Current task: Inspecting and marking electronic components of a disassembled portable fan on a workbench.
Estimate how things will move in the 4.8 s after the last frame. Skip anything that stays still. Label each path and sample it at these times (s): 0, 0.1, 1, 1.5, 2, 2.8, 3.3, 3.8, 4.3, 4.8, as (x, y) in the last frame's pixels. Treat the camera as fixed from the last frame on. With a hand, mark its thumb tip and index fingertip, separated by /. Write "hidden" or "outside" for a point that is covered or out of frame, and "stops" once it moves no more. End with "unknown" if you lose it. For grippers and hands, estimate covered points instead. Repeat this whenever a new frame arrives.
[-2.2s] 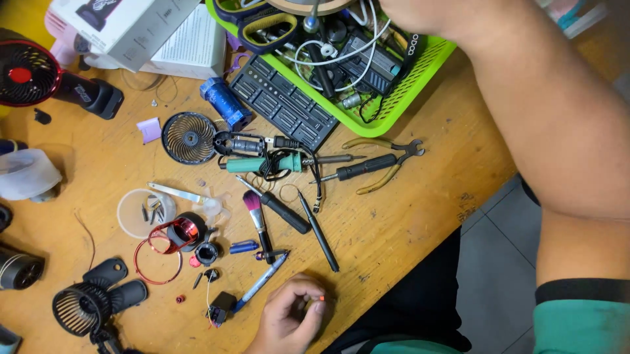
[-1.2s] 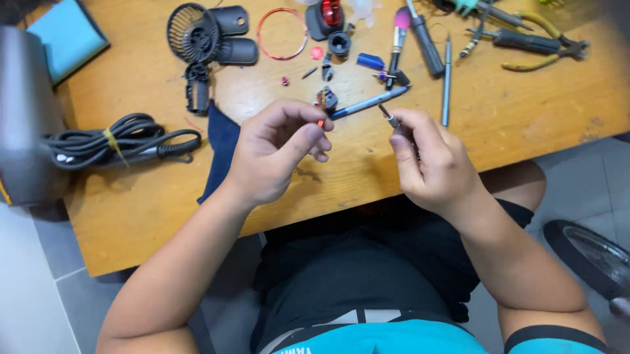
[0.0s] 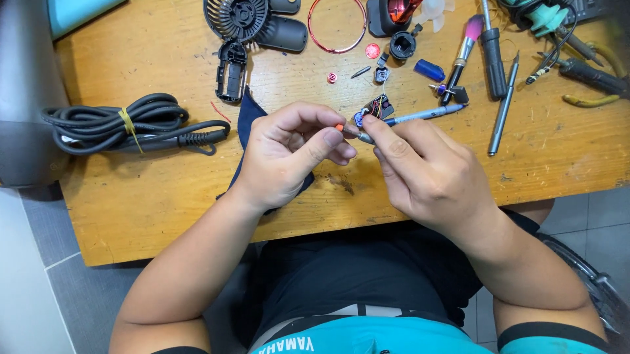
small orange plastic cap: (340, 127) (340, 129) (367, 147) (358, 156) (368, 158) (376, 165) (371, 158) (376, 160) stops
silver precision screwdriver: (368, 139) (367, 141) (367, 157) (365, 157) hidden hidden hidden hidden hidden hidden
blue and silver marker pen: (419, 115) (419, 115) (419, 115) (419, 115) (413, 131) (487, 121) (505, 108) (482, 115) (482, 124) (479, 126)
left hand: (338, 137)/(341, 125) (339, 139)/(341, 129) (367, 169)/(375, 137) (364, 161)/(374, 149) (371, 164)/(384, 154) (379, 173)/(384, 157) (375, 164)/(379, 153) (376, 166)/(382, 152) stops
right hand: (384, 146)/(368, 118) (379, 150)/(368, 121) (366, 163)/(365, 146) (428, 126)/(426, 115) (435, 133)/(416, 127) (488, 131)/(497, 106) (463, 124)/(488, 84) (448, 142)/(463, 113) (441, 150)/(460, 122) (444, 148)/(465, 123)

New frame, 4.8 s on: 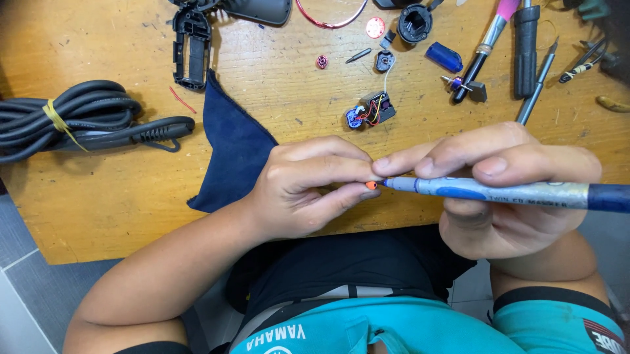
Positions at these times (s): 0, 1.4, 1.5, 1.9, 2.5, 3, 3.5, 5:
small orange plastic cap: (371, 185) (361, 171) stops
blue and silver marker pen: (512, 193) (497, 208) (497, 211) (495, 211) (496, 208) (496, 209) (494, 209) (489, 212)
left hand: (369, 189)/(379, 177) (364, 172)/(365, 158) stops
right hand: (456, 197)/(490, 172) (439, 206)/(441, 186) (440, 205)/(443, 186) (438, 207)/(440, 187) (439, 207)/(439, 186) (440, 209)/(439, 187) (440, 208)/(438, 185) (436, 214)/(435, 188)

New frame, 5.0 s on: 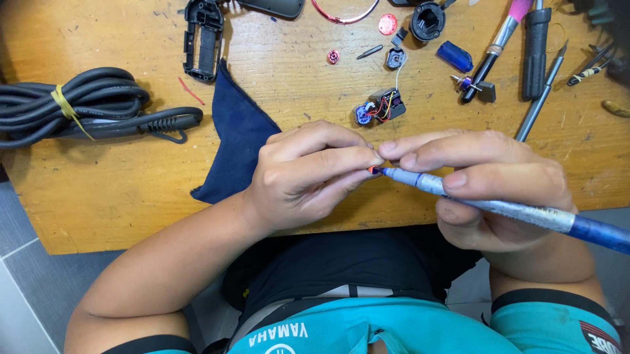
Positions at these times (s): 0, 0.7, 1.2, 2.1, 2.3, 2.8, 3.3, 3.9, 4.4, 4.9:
small orange plastic cap: (374, 170) (374, 170) (375, 171) (374, 171) (374, 171) (373, 170) (373, 168) (367, 148) (349, 120) (343, 108)
silver precision screwdriver: hidden hidden hidden hidden hidden hidden hidden (354, 145) (348, 150) (342, 155)
blue and silver marker pen: (509, 207) (510, 209) (511, 211) (511, 209) (510, 208) (514, 210) (513, 208) (534, 178) (485, 188) (467, 176)
left hand: (373, 170)/(377, 158) (372, 171)/(377, 158) (372, 171)/(378, 159) (374, 171)/(378, 158) (375, 171)/(379, 157) (372, 171)/(378, 159) (373, 168)/(377, 157) (367, 151)/(367, 131) (354, 139)/(348, 113) (346, 134)/(345, 116)
right hand: (449, 211)/(450, 184) (452, 213)/(450, 186) (452, 211)/(451, 185) (450, 208)/(452, 184) (449, 208)/(452, 185) (455, 211)/(453, 185) (455, 211)/(454, 183) (490, 185)/(495, 151) (437, 185)/(445, 159) (424, 173)/(430, 152)

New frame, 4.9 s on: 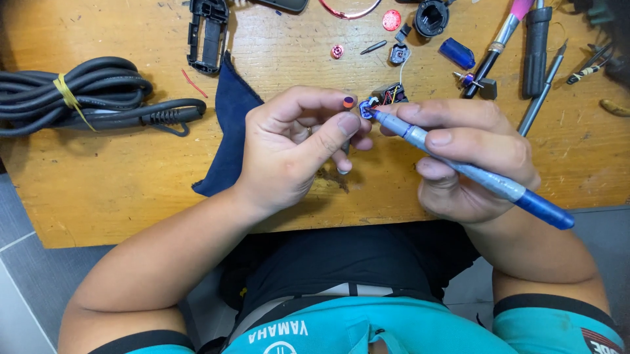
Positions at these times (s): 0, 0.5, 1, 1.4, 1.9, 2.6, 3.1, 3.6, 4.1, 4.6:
silver precision screwdriver: (345, 148) (347, 151) (346, 150) (346, 151) (346, 150) (347, 148) (344, 153) (341, 157) (333, 166) hidden
blue and silver marker pen: (470, 167) (451, 172) (451, 170) (453, 171) (451, 170) (451, 170) (452, 172) (449, 173) stops
right hand: (427, 165)/(433, 144) (412, 166)/(419, 150) (412, 165)/(418, 146) (412, 166)/(417, 147) (408, 163)/(415, 144) (411, 164)/(417, 144) (411, 166)/(414, 143) (406, 165)/(410, 143) stops

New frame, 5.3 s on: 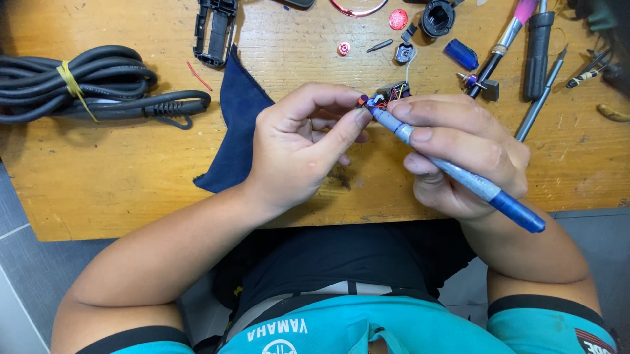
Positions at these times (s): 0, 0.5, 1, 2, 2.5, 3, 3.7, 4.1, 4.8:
small orange plastic cap: (362, 100) (364, 102) (365, 104) (364, 103) (362, 105) (363, 106) (364, 107) (365, 108) (367, 112)
blue and silver marker pen: (455, 168) (455, 172) (458, 177) (456, 178) (452, 180) (451, 183) (449, 182) (459, 178) (452, 186)
left hand: (364, 121)/(360, 104) (366, 123)/(361, 106) (367, 124)/(361, 106) (364, 118)/(361, 105) (361, 117)/(359, 108) (362, 117)/(360, 111) (364, 119)/(361, 110) (364, 118)/(362, 110) (363, 119)/(362, 116)
right hand: (416, 161)/(421, 139) (414, 164)/(419, 143) (416, 170)/(423, 146) (411, 168)/(419, 147) (406, 170)/(416, 148) (405, 171)/(413, 150) (408, 170)/(417, 150) (415, 165)/(424, 145) (407, 171)/(418, 153)

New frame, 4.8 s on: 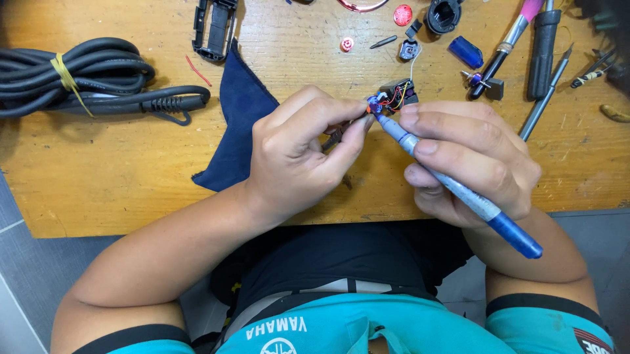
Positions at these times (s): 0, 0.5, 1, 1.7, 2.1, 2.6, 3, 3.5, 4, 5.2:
small orange plastic cap: (370, 108) (370, 108) (369, 109) (369, 110) (370, 109) (370, 110) (370, 111) (373, 111) (372, 111) (369, 136)
silver precision screwdriver: (335, 137) (333, 137) (333, 138) (333, 139) (334, 138) (335, 137) (336, 138) (336, 139) (337, 138) (360, 185)
blue and silver marker pen: (458, 185) (453, 188) (447, 189) (448, 190) (452, 190) (447, 189) (447, 192) (448, 193) (454, 192) (501, 196)
left hand: (366, 115)/(365, 112) (364, 115)/(365, 111) (364, 115)/(366, 109) (364, 116)/(365, 112) (365, 116)/(365, 112) (364, 118)/(367, 110) (364, 119)/(368, 112) (366, 118)/(368, 113) (368, 118)/(367, 113) (364, 157)/(373, 141)
right hand: (412, 170)/(423, 150) (408, 173)/(419, 150) (402, 173)/(413, 151) (404, 174)/(415, 151) (406, 174)/(419, 152) (402, 173)/(412, 149) (399, 175)/(409, 149) (401, 174)/(413, 151) (407, 174)/(418, 150) (456, 192)/(471, 169)

